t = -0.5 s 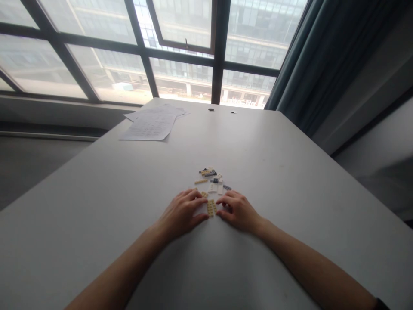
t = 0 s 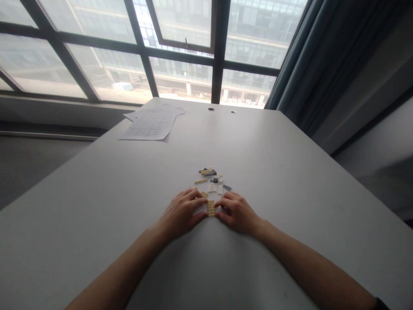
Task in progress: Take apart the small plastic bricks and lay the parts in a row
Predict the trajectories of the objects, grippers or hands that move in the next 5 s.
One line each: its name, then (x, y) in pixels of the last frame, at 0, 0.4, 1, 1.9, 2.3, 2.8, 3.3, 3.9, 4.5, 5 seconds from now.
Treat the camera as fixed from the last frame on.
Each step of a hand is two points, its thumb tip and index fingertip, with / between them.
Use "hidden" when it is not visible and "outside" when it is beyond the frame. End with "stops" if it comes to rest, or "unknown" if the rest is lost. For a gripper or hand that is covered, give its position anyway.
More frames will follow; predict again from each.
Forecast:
long thin tan plate: (201, 181) (201, 181) (201, 181) (213, 194) (214, 195) (215, 192) (202, 209) (200, 209) (209, 211) (200, 208)
left hand: (206, 213)/(210, 204) (195, 195)/(196, 190) (197, 180)/(197, 181) (209, 188)/(212, 187) (210, 188)/(211, 187) (218, 206)/(219, 184) (202, 218)/(205, 201) (202, 219)/(203, 201) (212, 222)/(212, 201) (202, 215)/(201, 199)
right hand: (217, 214)/(215, 209) (222, 204)/(219, 200) (223, 201)/(221, 199) (217, 201)/(214, 204) (217, 202)/(215, 204) (219, 200)/(214, 205) (216, 210)/(213, 197) (216, 220)/(211, 197) (210, 212)/(209, 215) (215, 214)/(214, 198)

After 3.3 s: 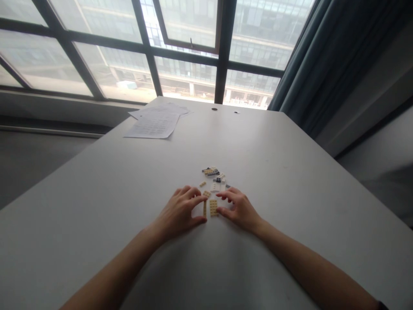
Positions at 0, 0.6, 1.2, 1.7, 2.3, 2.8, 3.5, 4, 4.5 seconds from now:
long thin tan plate: (205, 208) (203, 207) (213, 209) (203, 206) (206, 208) (206, 208) (217, 207) (213, 209) (212, 209)
left hand: (204, 216)/(208, 200) (204, 217)/(205, 200) (215, 220)/(215, 200) (204, 214)/(203, 198) (206, 217)/(207, 202) (206, 218)/(207, 201) (217, 215)/(218, 199) (208, 219)/(211, 201) (208, 218)/(208, 204)
right hand: (218, 209)/(215, 196) (218, 219)/(213, 196) (213, 211)/(211, 214) (217, 213)/(217, 197) (214, 219)/(213, 201) (214, 219)/(212, 199) (221, 214)/(219, 196) (216, 221)/(214, 202) (214, 218)/(213, 202)

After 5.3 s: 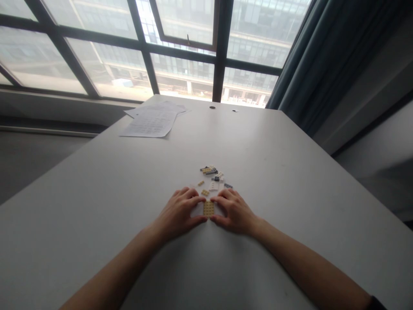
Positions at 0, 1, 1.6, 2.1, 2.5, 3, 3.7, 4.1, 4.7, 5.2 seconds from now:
wide tan plate: (206, 208) (207, 211) (207, 211) (207, 211) (207, 211) (207, 211) (206, 210) (207, 210) (197, 208) (195, 207)
long thin tan plate: (212, 208) (213, 210) (213, 210) (213, 210) (213, 210) (213, 210) (212, 210) (213, 210) (203, 208) (201, 207)
long thin tan plate: (210, 208) (210, 211) (210, 211) (210, 211) (210, 211) (210, 211) (210, 210) (210, 210) (200, 208) (199, 207)
short tan brick: hidden (206, 170) (206, 167) (211, 188) (214, 191) (217, 191) (221, 203) (221, 204) (215, 203) (211, 203)
left hand: (206, 218)/(206, 203) (205, 187)/(207, 189) (203, 169)/(204, 168) (206, 192)/(208, 192) (216, 195)/(214, 183) (216, 198)/(216, 184) (211, 222)/(212, 197) (212, 219)/(214, 200) (203, 216)/(205, 199) (202, 215)/(204, 199)
right hand: (212, 219)/(210, 201) (221, 193)/(220, 193) (224, 184)/(221, 182) (216, 190)/(214, 185) (219, 187)/(216, 180) (217, 197)/(216, 184) (220, 212)/(220, 196) (220, 210)/(219, 198) (214, 211)/(215, 199) (210, 210)/(211, 196)

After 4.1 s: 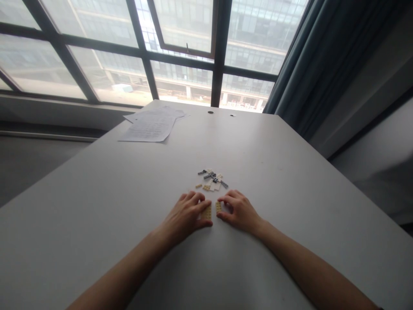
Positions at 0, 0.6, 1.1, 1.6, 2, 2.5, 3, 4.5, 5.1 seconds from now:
wide tan plate: (205, 214) (194, 212) stops
long thin tan plate: (210, 214) (201, 212) stops
long thin tan plate: (208, 214) (198, 212) stops
short tan brick: (219, 208) (212, 207) stops
narrow gray brick: (207, 177) (207, 177) (207, 177) (207, 177) (207, 177) (205, 175) (205, 195) (213, 207) (213, 207)
left hand: (210, 224)/(212, 204) (201, 221)/(203, 203) (200, 219)/(202, 203) (201, 222)/(203, 199) (201, 221)/(203, 201) (196, 204)/(196, 195) (200, 196)/(200, 196) (208, 213)/(208, 208) (190, 219)/(192, 196)
right hand: (218, 214)/(217, 202) (212, 215)/(212, 202) (208, 214)/(209, 200) (207, 189)/(206, 181) (211, 174)/(206, 170) (206, 176)/(203, 176) (209, 187)/(208, 192) (215, 215)/(212, 204) (212, 217)/(211, 199)

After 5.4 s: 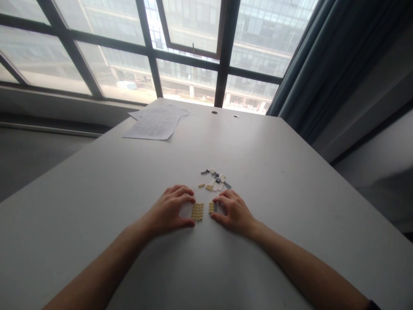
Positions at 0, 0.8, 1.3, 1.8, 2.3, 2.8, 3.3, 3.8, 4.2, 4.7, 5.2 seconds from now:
gray wedge plate: (227, 185) (227, 185) (227, 185) (227, 185) (227, 185) (229, 185) (215, 195) (216, 197) (214, 204) (203, 188) (198, 183)
left hand: (192, 224)/(195, 205) (199, 225)/(202, 200) (201, 222)/(204, 204) (201, 221)/(205, 200) (201, 213)/(202, 197) (200, 209)/(200, 198) (216, 203)/(216, 189) (212, 201)/(213, 199) (215, 211)/(215, 195) (203, 194)/(202, 185) (199, 189)/(197, 183)
right hand: (212, 216)/(213, 202) (212, 216)/(212, 201) (212, 216)/(212, 202) (212, 215)/(213, 201) (230, 188)/(229, 181) (231, 186)/(231, 186) (217, 198)/(220, 194) (217, 192)/(221, 190) (212, 197)/(220, 194) (217, 183)/(216, 177) (212, 184)/(209, 179)

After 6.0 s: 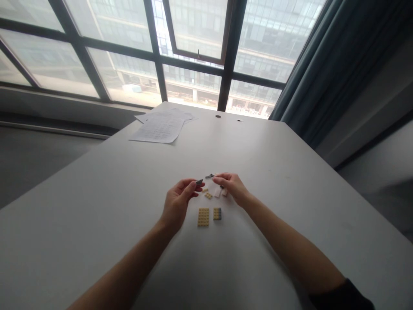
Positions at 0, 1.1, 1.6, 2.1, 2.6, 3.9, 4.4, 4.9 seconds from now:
gray wedge plate: (199, 183) (229, 213) stops
white wedge plate: (215, 181) (233, 214) stops
white rectangular piece: hidden (225, 192) (225, 192) (225, 192) (225, 191) (246, 217) (245, 217) (240, 231)
white rectangular piece: hidden (218, 191) (218, 191) (218, 191) (217, 191) (240, 216) (240, 216) (235, 231)
left hand: (196, 182)/(197, 183) (229, 223)/(231, 217) (228, 223)/(230, 219) (227, 220)/(230, 213) (214, 195)/(217, 187) (239, 222)/(238, 214) (236, 218)/(237, 203) (206, 204)/(205, 201)
right hand: (212, 180)/(211, 182) (235, 220)/(234, 211) (233, 219)/(232, 210) (233, 219)/(232, 207) (226, 195)/(227, 188) (248, 222)/(245, 214) (246, 225)/(243, 211) (238, 238)/(236, 226)

